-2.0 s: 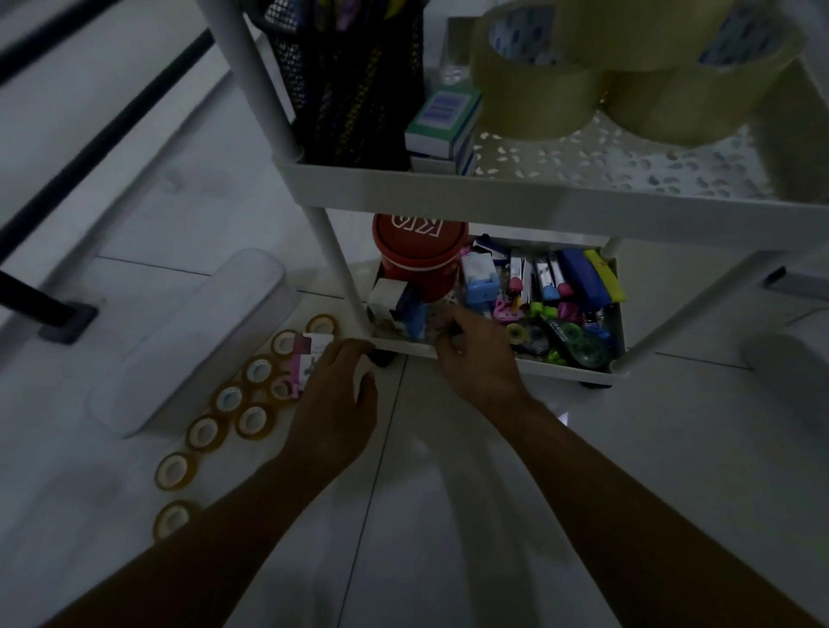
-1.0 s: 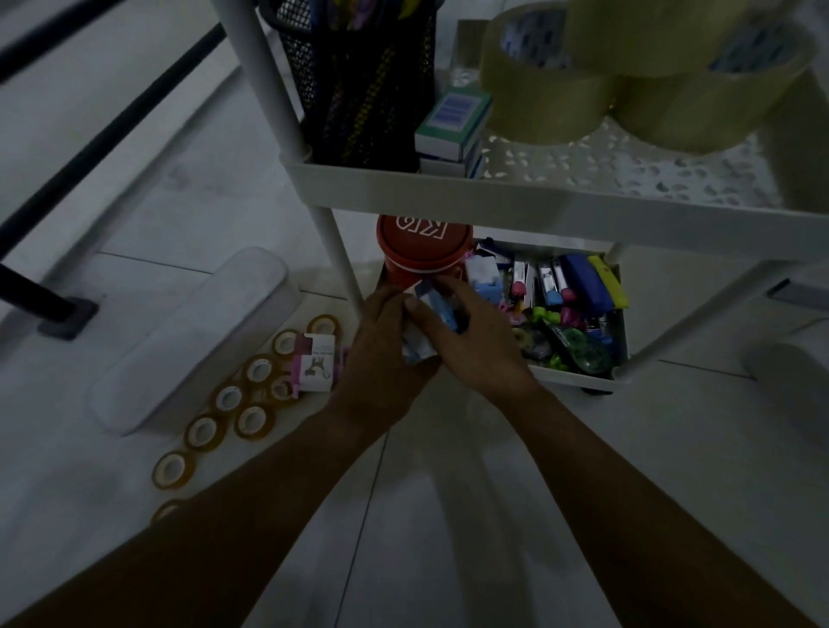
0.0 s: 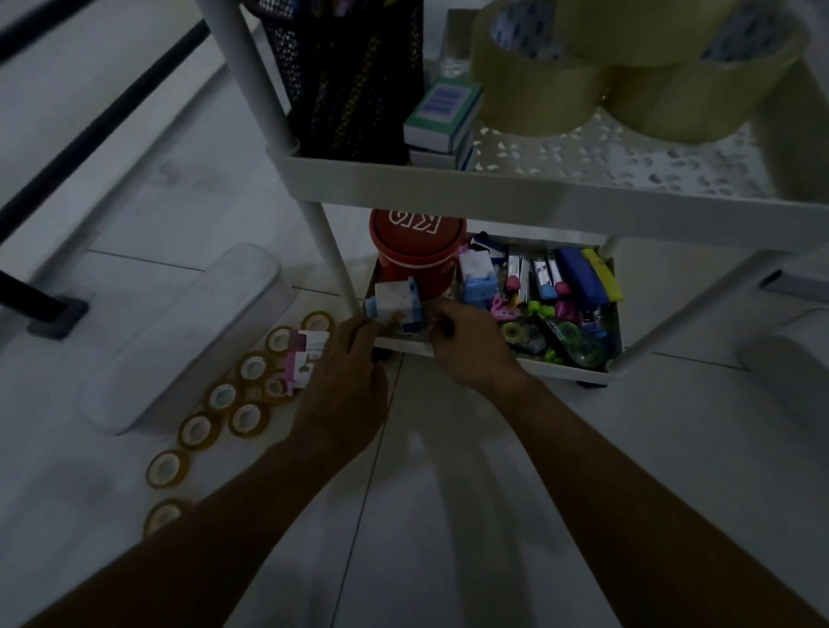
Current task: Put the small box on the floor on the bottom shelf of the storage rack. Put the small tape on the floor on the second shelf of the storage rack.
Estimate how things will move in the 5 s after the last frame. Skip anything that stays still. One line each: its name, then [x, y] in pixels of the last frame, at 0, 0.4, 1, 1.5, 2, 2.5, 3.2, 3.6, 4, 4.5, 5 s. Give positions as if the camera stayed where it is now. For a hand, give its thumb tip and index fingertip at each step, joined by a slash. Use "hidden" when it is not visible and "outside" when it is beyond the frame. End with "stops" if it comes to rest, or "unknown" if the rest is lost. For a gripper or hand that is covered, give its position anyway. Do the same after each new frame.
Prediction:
small pink and white box: [306, 360] [308, 360] [310, 381] [398, 394] [458, 310] [445, 308] stops
small yellow tape roll: [247, 418] [247, 418] [247, 418] [247, 418] [247, 418] [247, 418] [247, 418] [247, 418] [247, 418] [246, 430] [244, 441]
left hand: [379, 364]/[379, 319] [312, 381]/[285, 354] [342, 393]/[288, 369] [393, 372]/[376, 369] [394, 358]/[398, 357] [421, 352]/[399, 285] [415, 356]/[403, 292] [422, 343]/[413, 287] [409, 365]/[404, 316] [290, 425]/[288, 398] [250, 465]/[242, 427]
right hand: [431, 326]/[421, 318] [399, 377]/[399, 371] [368, 393]/[369, 371] [385, 425]/[408, 369] [455, 332]/[472, 285] [451, 328]/[466, 288] [447, 327]/[471, 282] [482, 319]/[481, 291] [477, 327]/[479, 308] [339, 425]/[340, 390] [273, 412]/[273, 368]

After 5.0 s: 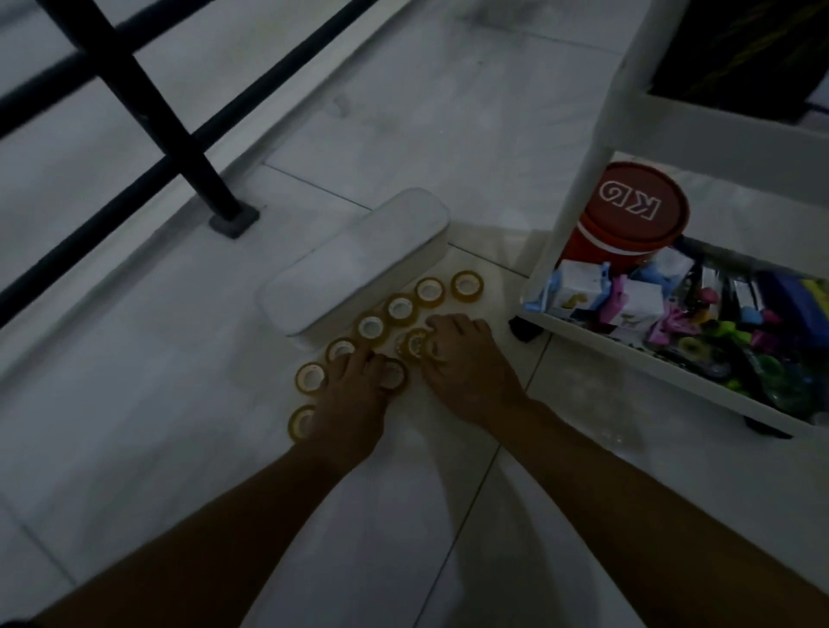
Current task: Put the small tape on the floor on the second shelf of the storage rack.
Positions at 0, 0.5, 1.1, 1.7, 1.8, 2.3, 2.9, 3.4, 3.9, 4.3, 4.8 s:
small yellow tape roll: [416, 344] [409, 350] [445, 394] [435, 433] [429, 454] [440, 460] outside outside outside outside outside
small yellow tape roll: [391, 375] hidden hidden hidden hidden hidden outside hidden hidden hidden outside
small yellow tape roll: hidden hidden hidden [558, 466] [573, 462] [688, 432] outside outside outside outside outside
left hand: [386, 399]/[383, 361] [412, 372]/[397, 331] [452, 406]/[446, 379] [442, 441]/[437, 418] [436, 468]/[429, 435] [445, 482]/[451, 447] outside outside outside outside [807, 341]/[813, 291]
right hand: [424, 357]/[429, 315] [483, 387]/[477, 350] [557, 466]/[535, 423] [571, 482]/[558, 441] [571, 482]/[560, 441] [567, 496]/[548, 445] outside outside outside outside outside

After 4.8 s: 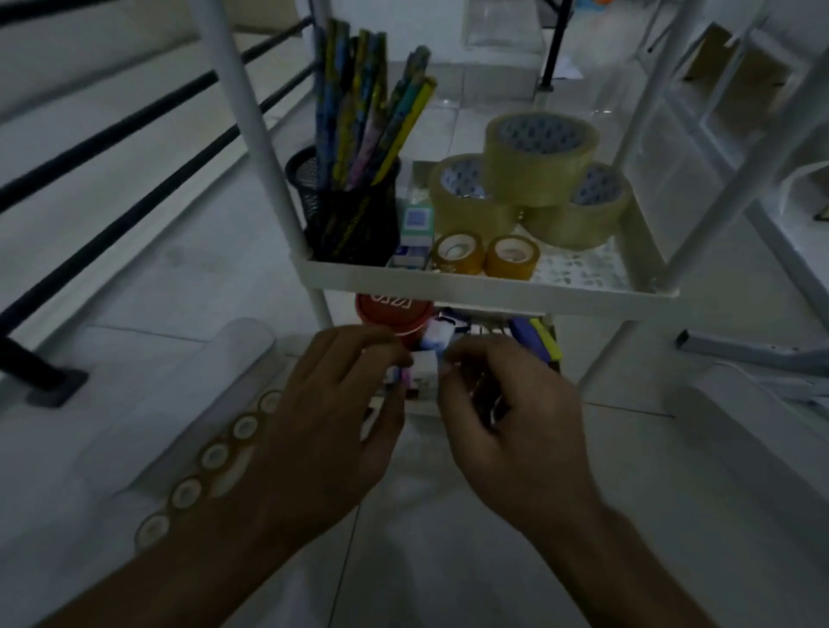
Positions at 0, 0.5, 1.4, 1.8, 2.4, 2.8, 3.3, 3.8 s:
small yellow tape roll: [187, 492] [187, 492] [187, 492] [202, 457] [238, 537] [231, 555] [237, 549] hidden
small yellow tape roll: [153, 531] [153, 531] [211, 503] [194, 480] [238, 542] [231, 562] [238, 554] hidden
small yellow tape roll: [154, 531] [154, 531] [166, 525] [177, 532] [194, 544] [178, 550] [179, 548] [216, 506]
small yellow tape roll: [152, 586] [152, 586] [175, 528] [187, 534] [206, 544] [189, 550] [191, 547] [229, 509]
left hand: [403, 387]/[407, 356] [223, 526]/[213, 501] [174, 524]/[156, 518] [177, 547]/[177, 522] [206, 546]/[200, 512] [190, 549]/[179, 516] [194, 549]/[183, 516] [245, 509]/[231, 469]
right hand: [446, 366]/[441, 360] [268, 493]/[269, 486] [229, 525]/[225, 502] [213, 494]/[197, 458] [257, 536]/[252, 515] [227, 574]/[224, 502] [241, 564]/[224, 510] [276, 591]/[281, 589]

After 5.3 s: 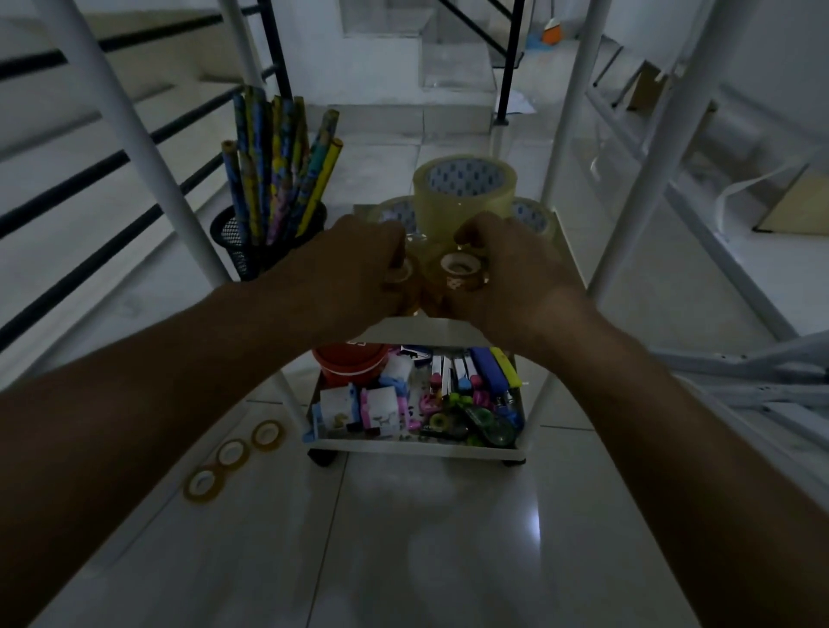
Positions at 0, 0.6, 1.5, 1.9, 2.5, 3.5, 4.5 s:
small yellow tape roll: [267, 435] [267, 435] [267, 435] [269, 432] [302, 505] [409, 547] hidden
small yellow tape roll: [232, 453] [232, 453] [232, 453] [230, 452] [265, 547] [406, 543] hidden
small yellow tape roll: [202, 484] [202, 484] [202, 481] [201, 480] [209, 567] [323, 586] [411, 278]
left hand: [415, 282]/[393, 256] [393, 281]/[402, 273] [231, 515]/[226, 494] [202, 515]/[197, 469] [209, 567]/[192, 540] [331, 603]/[324, 546] [465, 309]/[437, 237]
right hand: [430, 297]/[453, 237] [444, 275]/[455, 245] [266, 480]/[262, 470] [240, 496]/[217, 447] [293, 569]/[263, 533] [396, 563]/[393, 531] [500, 291]/[498, 294]

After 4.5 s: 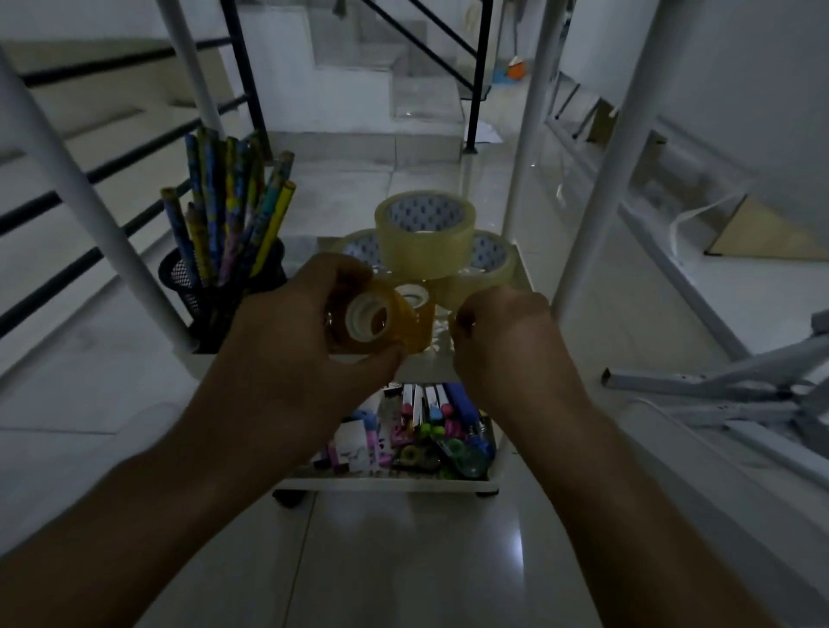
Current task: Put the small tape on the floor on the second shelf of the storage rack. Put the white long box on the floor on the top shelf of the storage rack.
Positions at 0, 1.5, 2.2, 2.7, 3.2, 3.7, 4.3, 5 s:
small yellow tape roll: [368, 319] [475, 316] [468, 311] stops
long white box: [725, 499] [725, 499] [725, 499] [739, 499] [739, 513] [673, 559] [592, 600] [346, 606]
left hand: [420, 351]/[391, 278] [491, 338]/[485, 295] [613, 610]/[597, 528] [615, 612]/[600, 534] [611, 626]/[593, 555] outside/[568, 578] [455, 626]/[458, 577] [188, 583]/[171, 534]
right hand: [463, 324]/[462, 326] [581, 424]/[583, 416] [730, 560]/[782, 505] [741, 553]/[801, 521] [749, 573]/[804, 521] outside/[714, 592] outside/[636, 600] outside/[401, 581]

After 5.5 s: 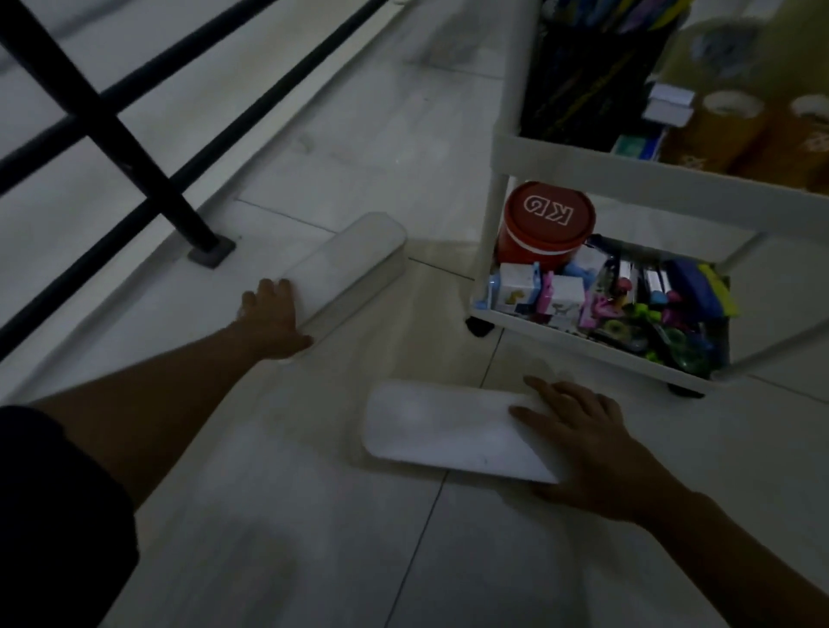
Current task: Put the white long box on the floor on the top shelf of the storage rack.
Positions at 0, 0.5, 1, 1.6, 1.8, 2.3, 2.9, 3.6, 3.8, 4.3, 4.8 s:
long white box: [337, 276] [332, 303] [343, 292] [390, 363] [394, 365] [369, 361] hidden hidden hidden hidden hidden
long white box: [473, 433] [407, 408] [378, 401] [383, 427] [388, 427] [334, 416] hidden hidden hidden hidden hidden
left hand: [319, 343]/[283, 279] [311, 366]/[284, 309] [283, 385]/[264, 305] [265, 335]/[280, 342] [264, 337]/[299, 356] [255, 336]/[259, 354] unknown
right hand: [526, 493]/[507, 404] [476, 459]/[452, 386] [440, 400]/[486, 345] [549, 337]/[504, 336] [520, 327]/[485, 333] [518, 316]/[480, 337] unknown

